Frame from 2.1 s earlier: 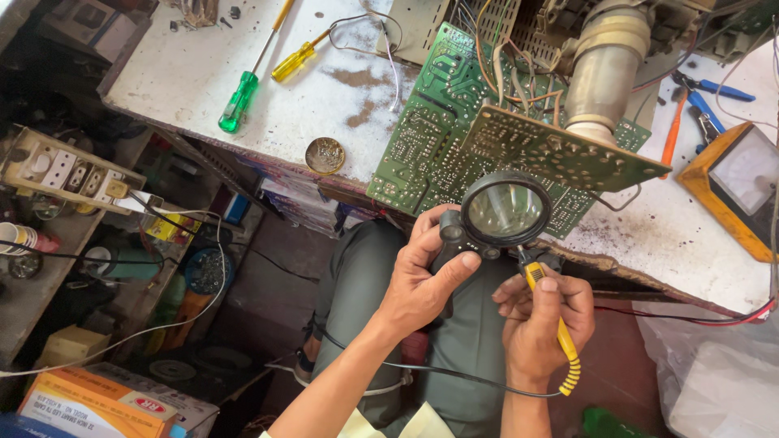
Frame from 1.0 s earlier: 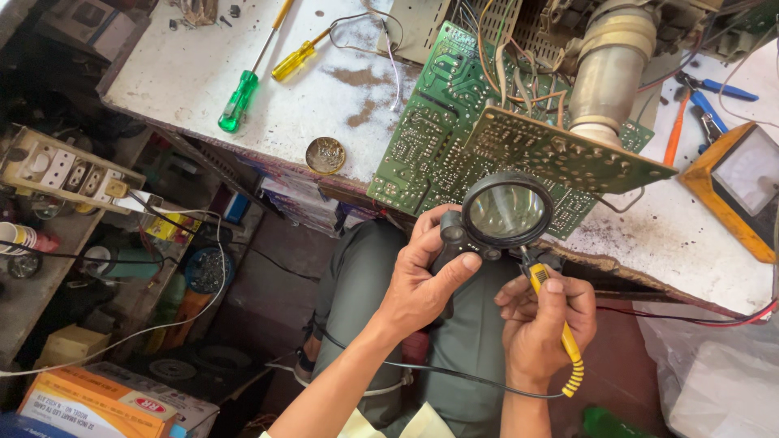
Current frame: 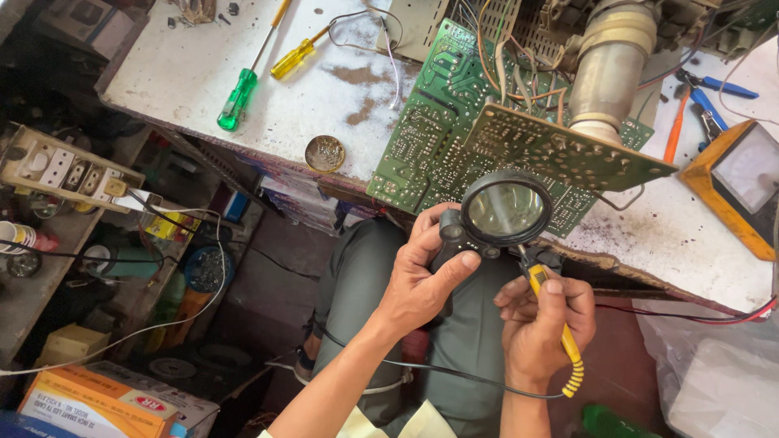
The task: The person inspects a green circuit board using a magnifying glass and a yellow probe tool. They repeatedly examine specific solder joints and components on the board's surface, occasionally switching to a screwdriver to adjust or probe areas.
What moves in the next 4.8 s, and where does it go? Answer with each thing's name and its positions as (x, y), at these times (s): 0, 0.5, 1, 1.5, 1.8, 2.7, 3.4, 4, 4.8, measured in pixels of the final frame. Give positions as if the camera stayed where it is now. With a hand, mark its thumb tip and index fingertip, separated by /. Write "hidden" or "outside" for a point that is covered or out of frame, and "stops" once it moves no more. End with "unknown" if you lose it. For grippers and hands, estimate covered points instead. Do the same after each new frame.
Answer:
right hand: (555, 282)/(548, 282) (552, 283)/(544, 280) (561, 290)/(552, 287) (552, 285)/(545, 285) (552, 286)/(543, 285) (567, 295)/(561, 293) (543, 290)/(542, 284) (556, 292)/(552, 287) (562, 291)/(557, 288)

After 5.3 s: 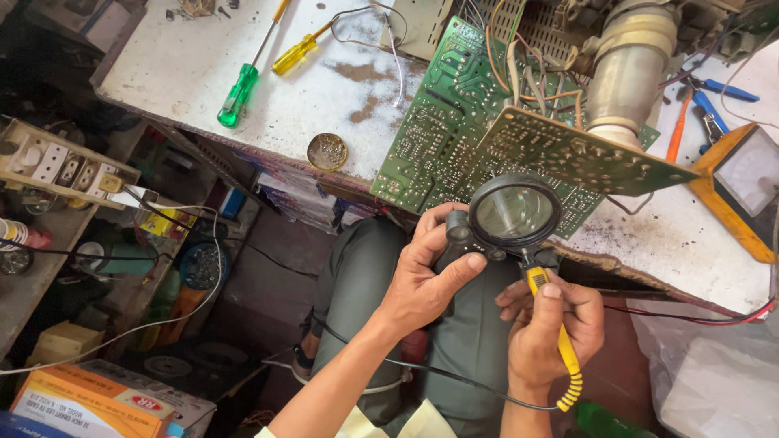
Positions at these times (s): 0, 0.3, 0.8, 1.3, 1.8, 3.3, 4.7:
black magnifying glass: (499, 223) (499, 223) (499, 223) (496, 220) (497, 221) (497, 222) (482, 219)

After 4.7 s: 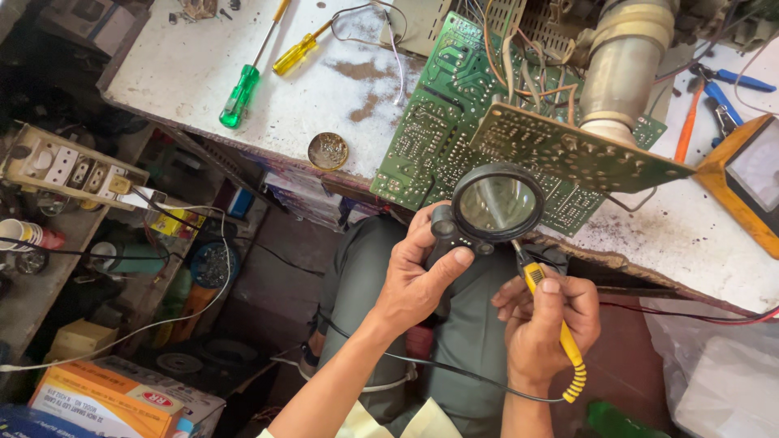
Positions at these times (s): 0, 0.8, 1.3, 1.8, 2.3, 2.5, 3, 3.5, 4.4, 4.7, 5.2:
black magnifying glass: (483, 217) (481, 215) (482, 213) (481, 212) (483, 214) (483, 214) (472, 212) (465, 211) stops
yellow soldering iron: (533, 274) (526, 269) (528, 268) (532, 271) (534, 275) (532, 274) (538, 278) (528, 274) (495, 266) stops
left hand: (469, 257)/(472, 228) (468, 256)/(471, 229) (467, 256)/(470, 229) (465, 255)/(469, 228) (468, 256)/(471, 231) (468, 256)/(469, 230) (459, 252)/(462, 225) (452, 251)/(456, 224) (446, 249)/(451, 227) stops
right hand: (550, 280)/(543, 278) (543, 276)/(537, 275) (543, 276)/(537, 274) (549, 278)/(544, 276) (552, 283)/(544, 283) (548, 282)/(541, 281) (560, 285)/(551, 284) (547, 281)/(540, 281) (505, 274)/(509, 268) (501, 275)/(508, 269) (509, 279)/(513, 272)

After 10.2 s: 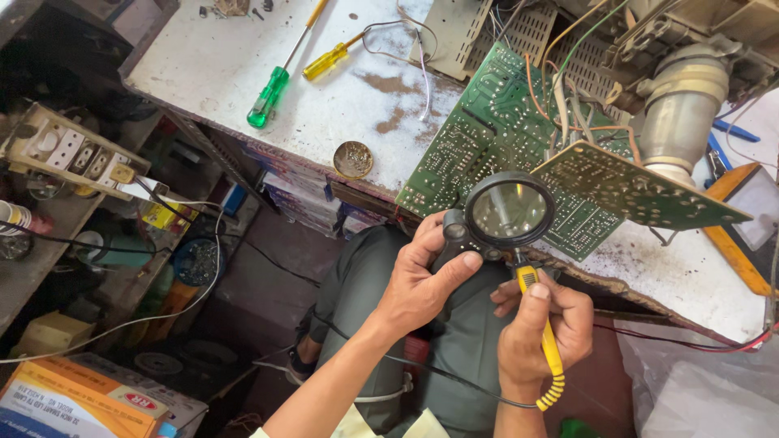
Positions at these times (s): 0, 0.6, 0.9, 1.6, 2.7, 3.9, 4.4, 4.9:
black magnifying glass: (493, 221) (496, 221) (498, 221) (499, 221) (499, 223) (506, 223) (509, 238) (446, 203)
yellow soldering iron: (527, 277) (530, 276) (530, 276) (529, 275) (529, 278) (542, 285) (565, 299) (588, 292)
left hand: (478, 262)/(480, 243) (480, 262)/(482, 242) (481, 262)/(483, 242) (483, 262)/(485, 241) (482, 263)/(484, 244) (487, 264)/(488, 243) (486, 278)/(487, 258) (433, 238)/(433, 223)
right hand: (539, 286)/(539, 280) (543, 284)/(543, 278) (541, 285)/(541, 278) (540, 283)/(539, 277) (541, 286)/(541, 280) (555, 293)/(552, 288) (580, 308)/(580, 300) (621, 309)/(596, 296)

